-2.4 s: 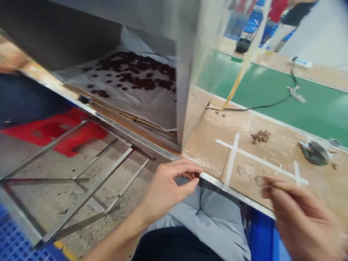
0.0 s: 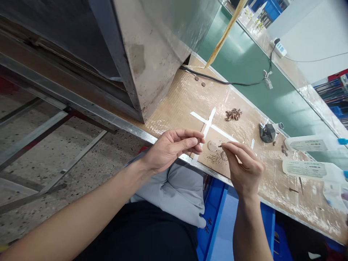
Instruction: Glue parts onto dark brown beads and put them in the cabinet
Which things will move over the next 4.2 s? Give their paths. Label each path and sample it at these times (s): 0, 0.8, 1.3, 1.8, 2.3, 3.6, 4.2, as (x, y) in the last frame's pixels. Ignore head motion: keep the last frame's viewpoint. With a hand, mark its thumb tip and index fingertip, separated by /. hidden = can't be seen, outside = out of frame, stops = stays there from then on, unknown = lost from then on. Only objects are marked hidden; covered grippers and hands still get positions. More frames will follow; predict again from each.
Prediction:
dark brown oval bead: (200, 142) (201, 141) (200, 142) (204, 142) (206, 143) (205, 144) (264, 164)
small brown stem part: (220, 146) (224, 142) (225, 141) (220, 146) (213, 141) (209, 143) (268, 164)
left hand: (200, 142)/(204, 138) (201, 142)/(204, 137) (202, 143)/(204, 138) (203, 142)/(203, 137) (204, 143)/(201, 139) (207, 144)/(203, 141) (208, 140)/(207, 136)
right hand: (229, 148)/(221, 148) (232, 145)/(226, 143) (235, 144)/(229, 143) (228, 148)/(228, 146) (219, 144)/(219, 141) (214, 147)/(212, 144) (272, 169)/(271, 167)

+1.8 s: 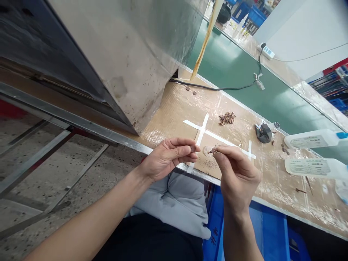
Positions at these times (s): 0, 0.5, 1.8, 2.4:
dark brown oval bead: (194, 149) (196, 150) (196, 152) (260, 166)
small brown stem part: (210, 152) (202, 148) (198, 150) (264, 166)
right hand: (218, 154)/(218, 152) (208, 151)/(207, 148) (205, 153)/(201, 151) (268, 171)/(267, 168)

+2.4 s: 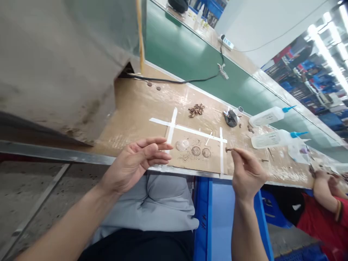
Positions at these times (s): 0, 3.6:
left hand: (162, 146)/(166, 141) (158, 140)/(163, 136)
right hand: (234, 153)/(233, 151) (286, 194)/(276, 186)

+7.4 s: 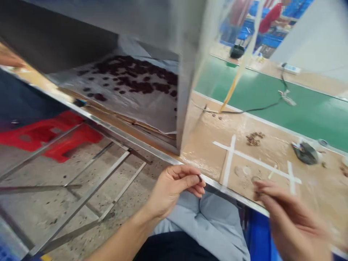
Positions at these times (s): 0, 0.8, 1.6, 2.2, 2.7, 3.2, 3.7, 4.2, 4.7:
dark brown oval bead: (200, 178) (220, 168) (227, 172) (228, 166) (227, 166) (226, 165) (227, 165) stops
small brown stem part: hidden (214, 190) (221, 193) (265, 176) (250, 168) (249, 168) (250, 168) (249, 165) (262, 171)
left hand: (202, 180)/(199, 179) (223, 169)/(223, 165) (229, 171)/(229, 168) (225, 167)/(225, 160) (227, 166)/(228, 163) stops

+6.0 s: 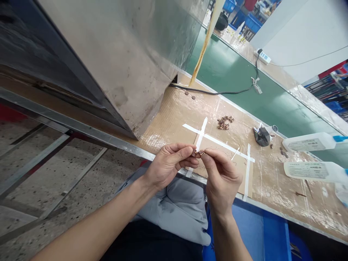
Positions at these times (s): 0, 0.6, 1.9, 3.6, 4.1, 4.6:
dark brown oval bead: (195, 153) (196, 154) (263, 174) hidden hidden hidden
small brown stem part: (200, 153) (200, 154) (265, 176) hidden hidden hidden
right hand: (204, 156)/(205, 152) (203, 157)/(205, 154) (271, 177)/(267, 175) unknown

